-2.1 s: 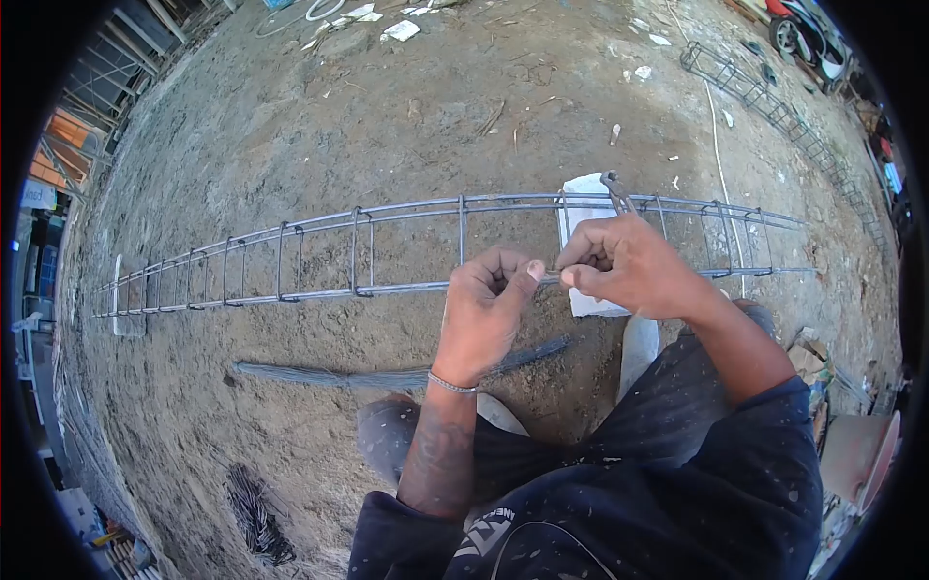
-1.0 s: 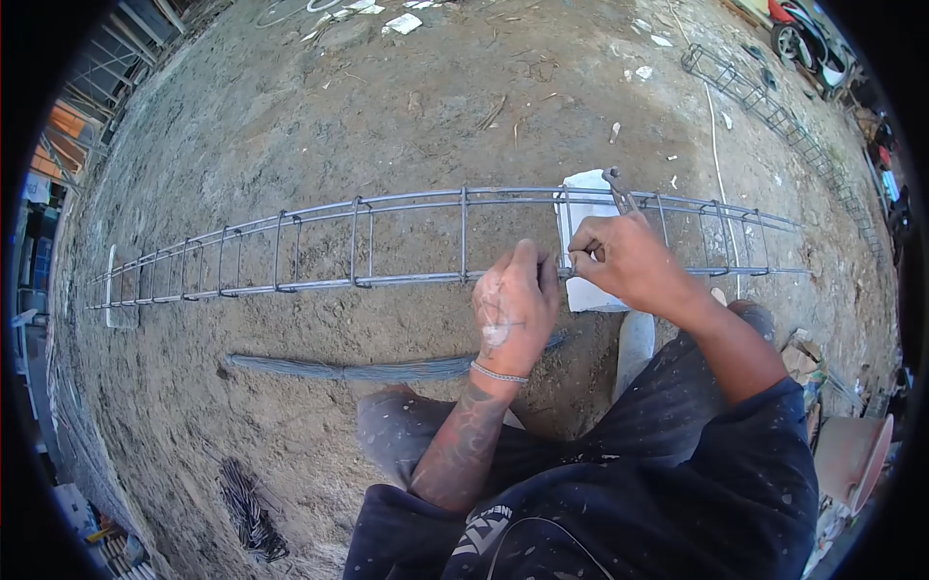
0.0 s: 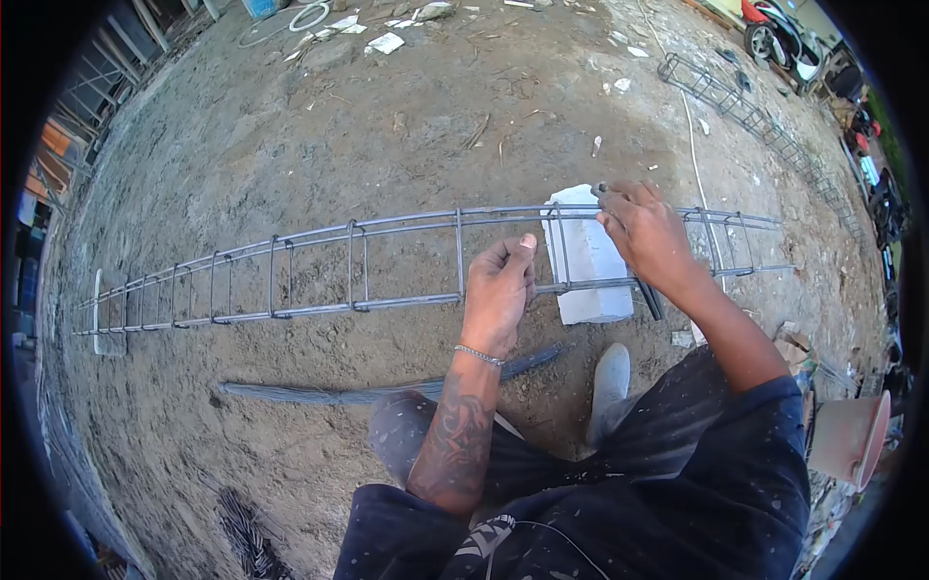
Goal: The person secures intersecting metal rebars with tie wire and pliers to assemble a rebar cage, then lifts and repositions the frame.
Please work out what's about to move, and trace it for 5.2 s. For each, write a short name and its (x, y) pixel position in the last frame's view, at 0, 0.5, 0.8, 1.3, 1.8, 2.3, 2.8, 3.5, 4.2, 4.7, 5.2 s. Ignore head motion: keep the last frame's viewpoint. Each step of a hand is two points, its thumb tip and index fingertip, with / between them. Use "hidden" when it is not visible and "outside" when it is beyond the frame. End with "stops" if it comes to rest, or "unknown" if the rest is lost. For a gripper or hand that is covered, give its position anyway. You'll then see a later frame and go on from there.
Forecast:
piece of thin tie wire: (559, 225) (612, 231) (654, 229) (621, 249) (621, 285) (583, 252) (609, 238) (608, 238) (578, 242) (550, 218) (547, 212)
left hand: (531, 236)/(537, 249) (601, 226)/(598, 240) (652, 224)/(644, 233) (583, 281)/(573, 290) (525, 273)/(532, 266) (529, 267)/(533, 255) (528, 228)/(552, 213) (610, 263)/(615, 267) (534, 183)/(521, 180) (544, 199)/(530, 198) (549, 193)/(538, 192)
right hand: (605, 217)/(609, 203) (631, 236)/(632, 230) (663, 198)/(660, 193) (653, 227)/(649, 229) (653, 286)/(642, 289) (610, 256)/(614, 249) (635, 236)/(630, 251) (633, 218)/(615, 209) (587, 253)/(579, 262) (556, 225)/(548, 227) (543, 224)/(545, 231)

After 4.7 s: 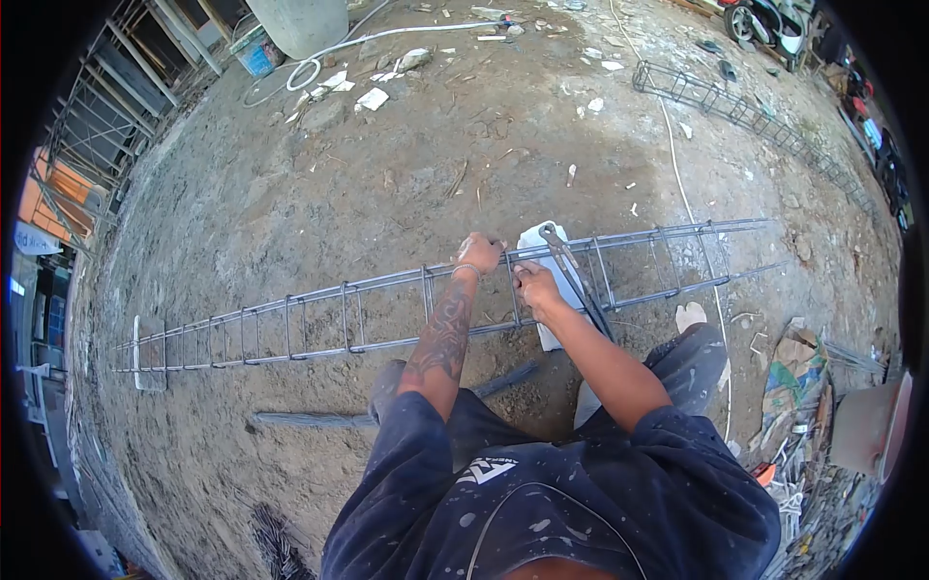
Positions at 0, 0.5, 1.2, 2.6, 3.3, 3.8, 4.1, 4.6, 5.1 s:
piece of thin tie wire: (511, 261) (505, 256) (500, 261) (506, 258) (512, 262) (507, 252) (509, 250) (509, 240) (497, 237)
left hand: (503, 244)/(494, 243) (502, 241)/(495, 239) (496, 265)/(494, 254) (497, 248)/(494, 249) (504, 246)/(495, 249) (502, 243)/(494, 243) (502, 243)/(497, 245) (504, 247)/(498, 246) (509, 261)/(507, 252)
right hand: (514, 267)/(508, 269) (502, 268)/(507, 273) (500, 266)/(507, 267) (503, 253)/(509, 263) (519, 268)/(517, 272) (509, 242)/(515, 265) (509, 250)/(522, 272) (519, 239)/(522, 236) (486, 225)/(487, 214)

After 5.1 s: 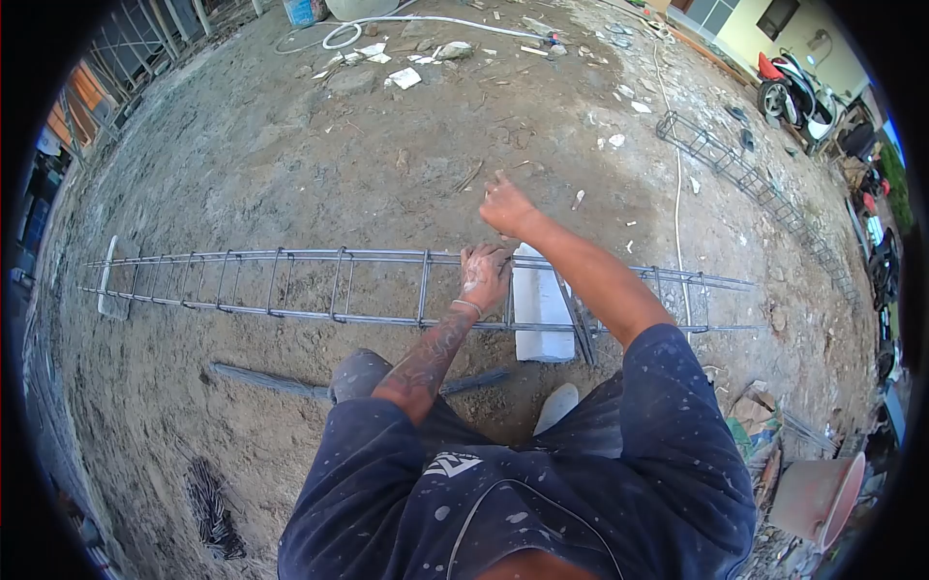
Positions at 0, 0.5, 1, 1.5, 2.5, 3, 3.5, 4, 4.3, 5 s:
long steel pliers: (573, 304) (573, 304) (570, 295) (583, 256) (558, 165) (542, 193) (530, 200) (536, 198) (527, 191) (522, 178)
piece of thin tie wire: (504, 239) (493, 255) (505, 251) (503, 251) (500, 245) (500, 245) (497, 252) (504, 252) stops
left hand: (510, 265)/(510, 256) (505, 260)/(501, 246) (500, 228)/(499, 246) (507, 222)/(496, 232) (561, 161)/(557, 168) (546, 169)/(546, 173) (547, 173)/(552, 177) (546, 176)/(548, 180) (533, 172)/(537, 178) (535, 178)/(528, 192)
right hand: (496, 226)/(500, 215) (490, 245)/(493, 238) (566, 306)/(588, 287) (612, 273)/(618, 260) (559, 141)/(555, 147) (536, 173)/(546, 174) (524, 174)/(535, 176) (540, 134)/(558, 131) (538, 107)/(532, 123) (499, 112)/(514, 138)

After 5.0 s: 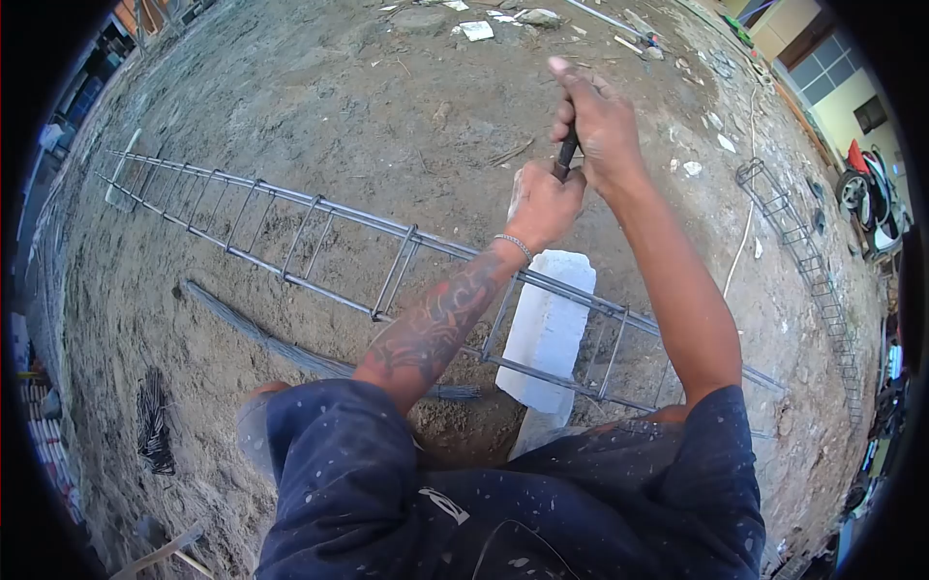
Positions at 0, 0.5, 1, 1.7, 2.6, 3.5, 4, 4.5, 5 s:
long steel pliers: (562, 167) (562, 171) (587, 206) (567, 177) (563, 198) (557, 188) (562, 163) (545, 166) (548, 186)
left hand: (584, 174)/(568, 190) (581, 178)/(566, 196) (598, 225)/(565, 225) (620, 251)/(625, 196) (582, 209)/(564, 216) (590, 195)/(574, 206) (565, 187)/(544, 192) (562, 188)/(530, 176) (544, 204)/(510, 202)
right hand: (551, 60)/(566, 105) (561, 67)/(570, 101) (610, 160)/(615, 179) (601, 124)/(584, 141) (600, 125)/(597, 138) (611, 103)/(589, 119) (582, 87)/(574, 105) (536, 92)/(534, 98) (594, 90)/(554, 108)

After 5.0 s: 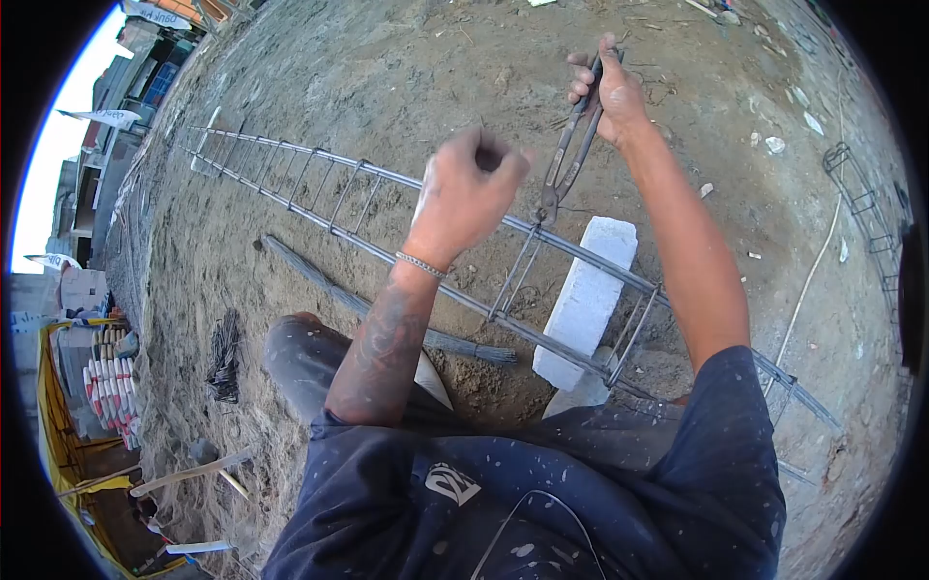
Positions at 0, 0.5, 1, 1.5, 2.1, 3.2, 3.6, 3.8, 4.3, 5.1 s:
long steel pliers: (572, 145) (579, 148) (588, 162) (588, 159) (627, 120) (629, 141) (630, 137) (626, 136) (620, 140) (590, 191)
long rebar cage: (421, 229) (421, 229) (421, 229) (421, 229) (421, 229) (421, 229) (421, 229) (344, 210) (357, 203) (349, 204)
left hand: (530, 158)/(504, 159) (549, 256)/(528, 275) (553, 254)/(529, 277) (554, 253)/(535, 275) (559, 262)/(525, 280) (458, 204)/(453, 228) (383, 188)/(354, 189) (382, 192)/(352, 190) (382, 182)/(383, 203) (381, 192)/(371, 205)
right hand: (607, 37)/(573, 62) (599, 50)/(600, 69) (625, 76)/(618, 96) (636, 81)/(608, 93) (688, 38)/(654, 49) (667, 50)/(645, 72) (665, 48)/(645, 71) (660, 45)/(641, 69) (656, 47)/(635, 71) (638, 77)/(609, 105)

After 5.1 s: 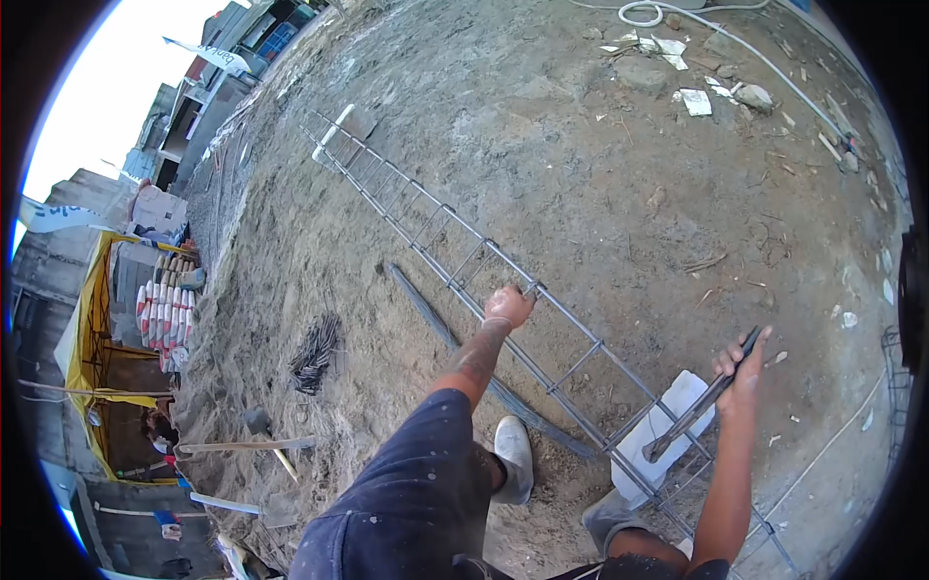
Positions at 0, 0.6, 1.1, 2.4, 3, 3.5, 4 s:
long steel pliers: (703, 402) outside outside hidden (411, 535) (360, 448) (334, 439)
long rebar cage: (508, 303) (577, 369) stops
left hand: (538, 302)/(523, 304) outside outside unknown
right hand: (770, 328)/(742, 339) (607, 553)/(577, 562) outside unknown

